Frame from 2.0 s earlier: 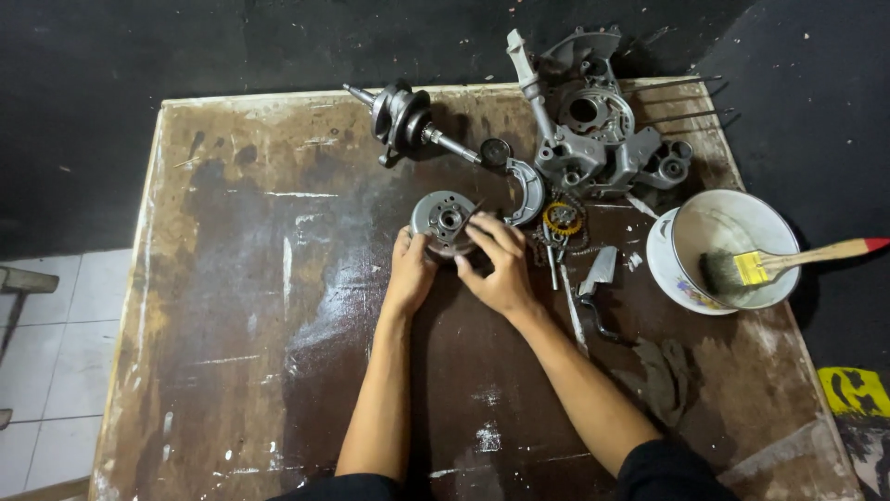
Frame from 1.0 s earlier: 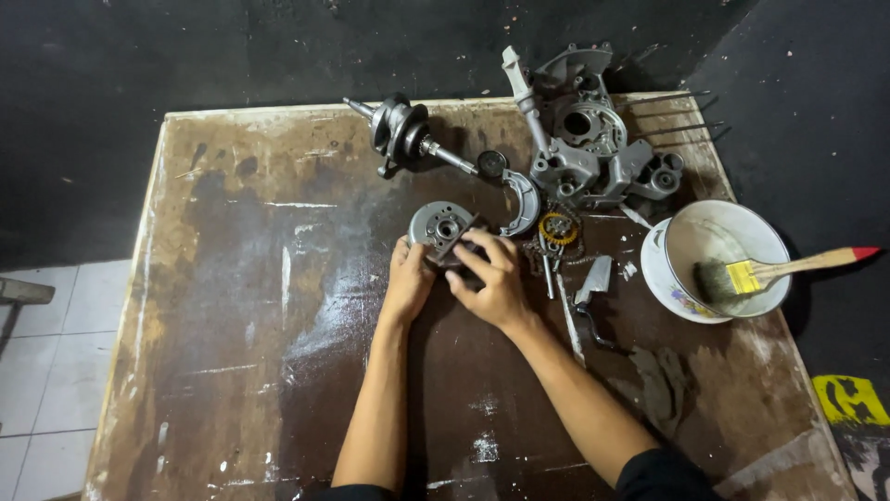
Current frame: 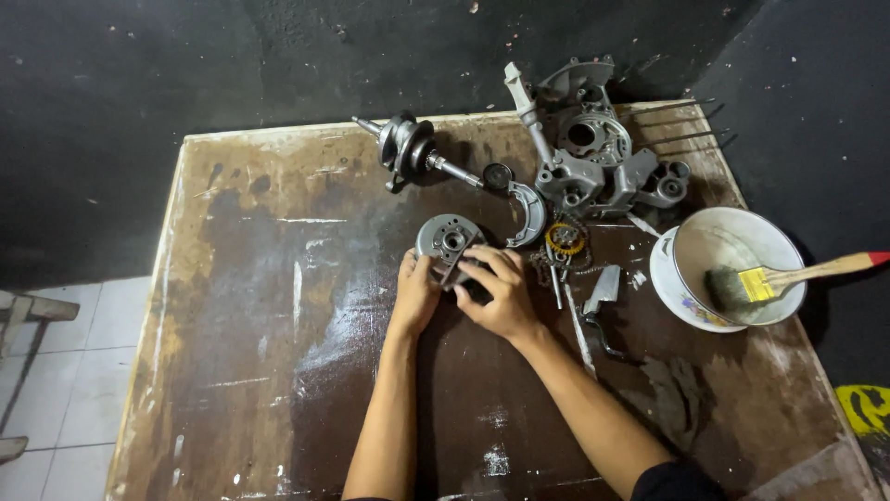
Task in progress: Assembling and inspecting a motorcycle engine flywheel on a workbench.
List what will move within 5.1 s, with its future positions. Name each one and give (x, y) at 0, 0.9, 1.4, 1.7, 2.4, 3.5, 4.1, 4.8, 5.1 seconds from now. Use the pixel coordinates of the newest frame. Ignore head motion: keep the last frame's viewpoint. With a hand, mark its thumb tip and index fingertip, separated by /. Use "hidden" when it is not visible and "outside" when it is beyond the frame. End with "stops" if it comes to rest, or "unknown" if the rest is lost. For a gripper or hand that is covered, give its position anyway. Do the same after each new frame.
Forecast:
dark folded sandpaper piece: (460, 267) (453, 265) (453, 264) (462, 256) (452, 266) (464, 246) (466, 248) (456, 257) (464, 251)
right hand: (457, 290)/(461, 267) (455, 294)/(454, 268) (460, 279)/(468, 256) (463, 276)/(470, 254) (452, 288)/(456, 264) (471, 265)/(468, 248) (472, 263)/(467, 249) (471, 266)/(465, 252) (473, 262)/(472, 247)

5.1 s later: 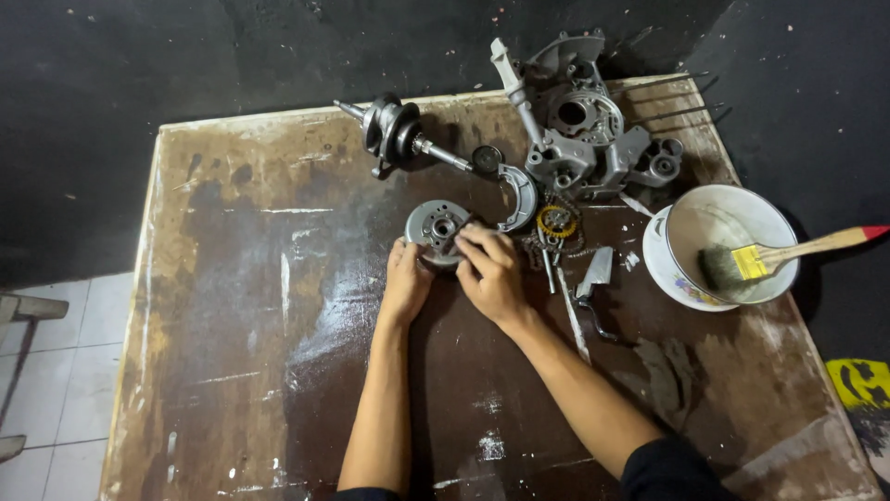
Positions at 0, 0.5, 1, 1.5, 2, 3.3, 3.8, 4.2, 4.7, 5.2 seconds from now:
right hand: (466, 251)/(464, 237) (458, 264)/(449, 250) (461, 259)/(456, 243) (461, 265)/(456, 244) (467, 257)/(463, 240) (467, 261)/(460, 246) (467, 254)/(461, 243) (464, 260)/(463, 236) (457, 267)/(452, 250) (464, 258)/(458, 245)

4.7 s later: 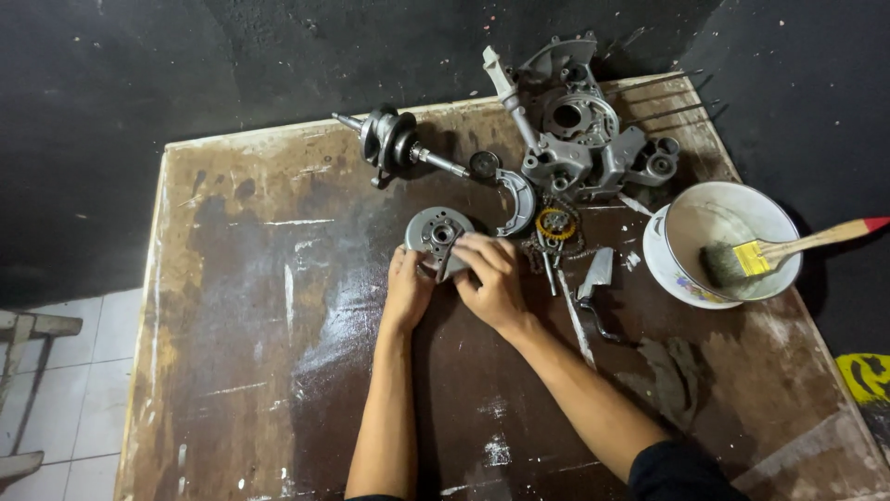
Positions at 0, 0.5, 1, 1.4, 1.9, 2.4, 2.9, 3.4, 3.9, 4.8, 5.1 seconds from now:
dark folded sandpaper piece: (449, 259) (447, 256) (459, 242) (453, 247) (454, 240) (442, 262) (450, 257) (455, 244) (441, 259) (439, 271) (441, 271)
right hand: (456, 270)/(451, 254) (463, 261)/(457, 249) (468, 256)/(462, 239) (469, 260)/(463, 240) (461, 259)/(463, 236) (440, 286)/(448, 256) (442, 279)/(454, 248) (448, 272)/(460, 240) (436, 291)/(447, 259) stops

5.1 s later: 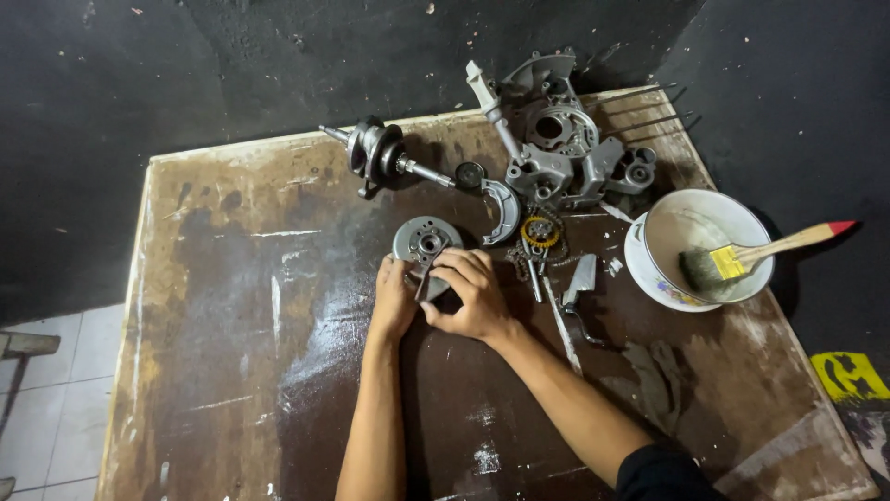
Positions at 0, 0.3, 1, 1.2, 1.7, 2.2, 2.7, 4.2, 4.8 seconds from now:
dark folded sandpaper piece: (430, 280) (432, 275) (435, 271) (433, 263) (450, 243) (452, 242) (437, 263) (435, 268) (446, 255)
right hand: (426, 299)/(436, 274) (423, 300)/(439, 264) (433, 294)/(437, 267) (435, 281)/(440, 268) (453, 259)/(449, 247) (449, 268)/(444, 261) (442, 277)/(442, 264) (444, 279)/(438, 272) (451, 269)/(446, 252)

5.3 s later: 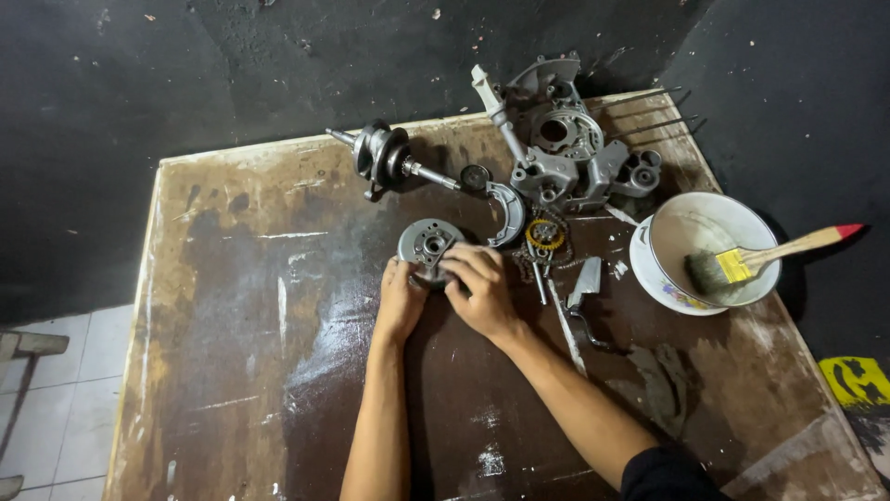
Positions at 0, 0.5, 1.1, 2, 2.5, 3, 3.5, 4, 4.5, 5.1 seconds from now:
right hand: (449, 280)/(439, 268) (453, 274)/(446, 259) (449, 280)/(448, 259) (457, 267)/(451, 250) (452, 275)/(442, 261) (454, 270)/(449, 252) (449, 279)/(439, 265) (457, 271)/(451, 254) (449, 280)/(441, 264) (440, 289)/(432, 270)

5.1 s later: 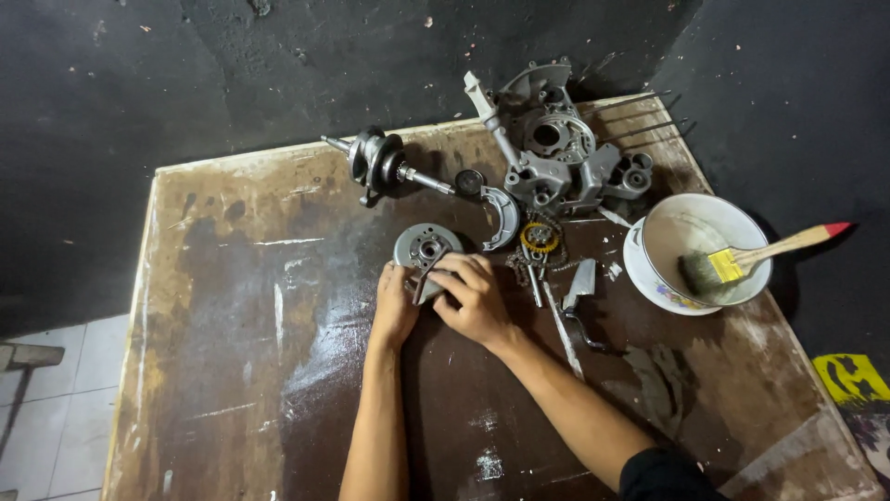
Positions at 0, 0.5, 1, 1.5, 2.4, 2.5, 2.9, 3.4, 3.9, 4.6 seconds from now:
dark folded sandpaper piece: (428, 280) (440, 259) (431, 277) (445, 256) (433, 277) (444, 258) (431, 276) (449, 252) (429, 278) (435, 272)
right hand: (438, 293)/(431, 274) (453, 274)/(448, 257) (443, 289)/(434, 277) (452, 274)/(445, 258) (443, 289)/(435, 276) (453, 279)/(449, 258) (447, 283)/(442, 271) (455, 273)/(449, 258) (441, 293)/(431, 278) (445, 288)/(435, 273)

